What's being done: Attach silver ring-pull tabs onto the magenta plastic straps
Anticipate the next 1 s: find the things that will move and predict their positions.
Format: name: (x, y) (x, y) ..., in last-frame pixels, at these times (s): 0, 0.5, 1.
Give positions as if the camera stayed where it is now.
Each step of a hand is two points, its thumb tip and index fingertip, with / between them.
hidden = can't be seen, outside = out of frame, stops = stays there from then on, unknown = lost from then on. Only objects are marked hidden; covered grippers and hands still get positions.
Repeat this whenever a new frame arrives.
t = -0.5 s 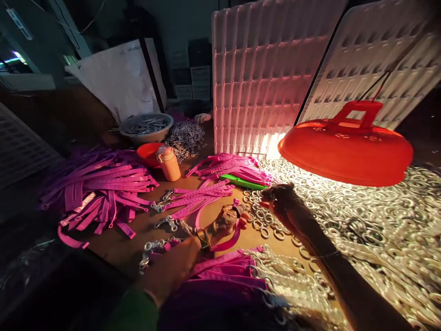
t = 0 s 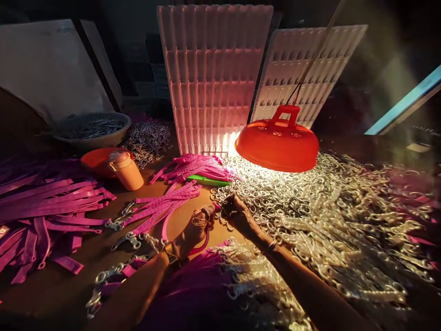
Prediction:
magenta plastic strap: (204, 241) (203, 248) (209, 251)
silver ring-pull tab: (222, 206) (220, 215) (222, 246)
left hand: (217, 207)/(212, 214) (221, 219)/(211, 227) (221, 238)/(212, 249)
right hand: (225, 205)/(226, 208) (218, 211)/(223, 215) (219, 255)/(218, 244)

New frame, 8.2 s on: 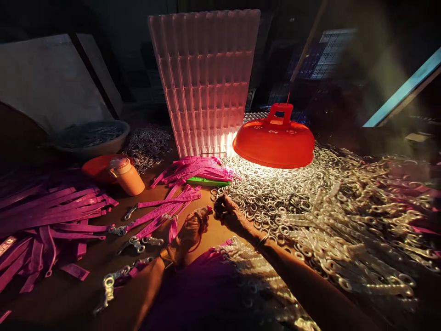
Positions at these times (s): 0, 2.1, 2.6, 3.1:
magenta plastic strap: (200, 223) (218, 301) outside (220, 326)
silver ring-pull tab: (217, 211) (227, 320) outside (231, 329)
left hand: (209, 209)/(209, 214) (219, 300)/(219, 325) outside (223, 329)/outside
right hand: (217, 208)/(217, 207) outside/(219, 305) outside outside/(227, 322)

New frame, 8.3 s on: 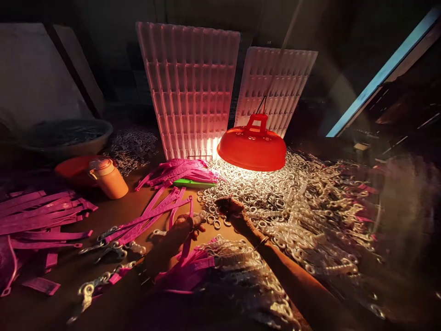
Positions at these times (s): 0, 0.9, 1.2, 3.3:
silver ring-pull tab: (219, 206) (205, 217) (207, 220) hidden
left hand: (195, 211)/(200, 218) (203, 219)/(203, 220) (206, 219)/(205, 222) (208, 203)/(199, 211)
right hand: (220, 208)/(216, 203) (211, 215)/(207, 218) (209, 216)/(210, 219) (218, 201)/(221, 205)

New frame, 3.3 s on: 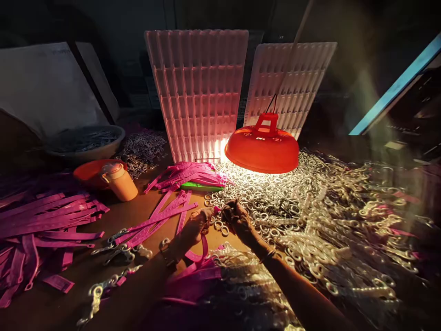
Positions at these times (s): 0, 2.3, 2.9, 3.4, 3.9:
magenta plastic strap: (204, 246) (213, 280) (189, 292) hidden hidden
left hand: (215, 210)/(205, 217) (230, 290)/(222, 320) unknown
right hand: (224, 207)/(228, 212) (232, 316)/(221, 300) (222, 307)/(215, 300) unknown

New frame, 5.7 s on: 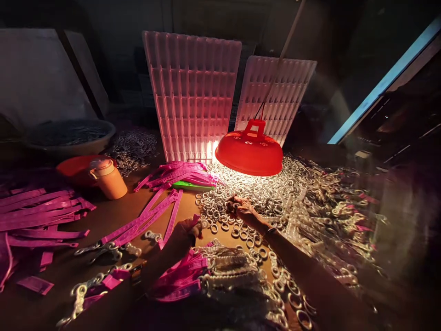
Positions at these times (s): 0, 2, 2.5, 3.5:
magenta plastic strap: (192, 230) (188, 234) (191, 248) (194, 265)
silver ring-pull tab: hidden (215, 198) (202, 216) (208, 291)
left hand: (205, 225)/(201, 230) (195, 207)/(199, 215) (202, 214)/(196, 220) (208, 275)/(200, 297)

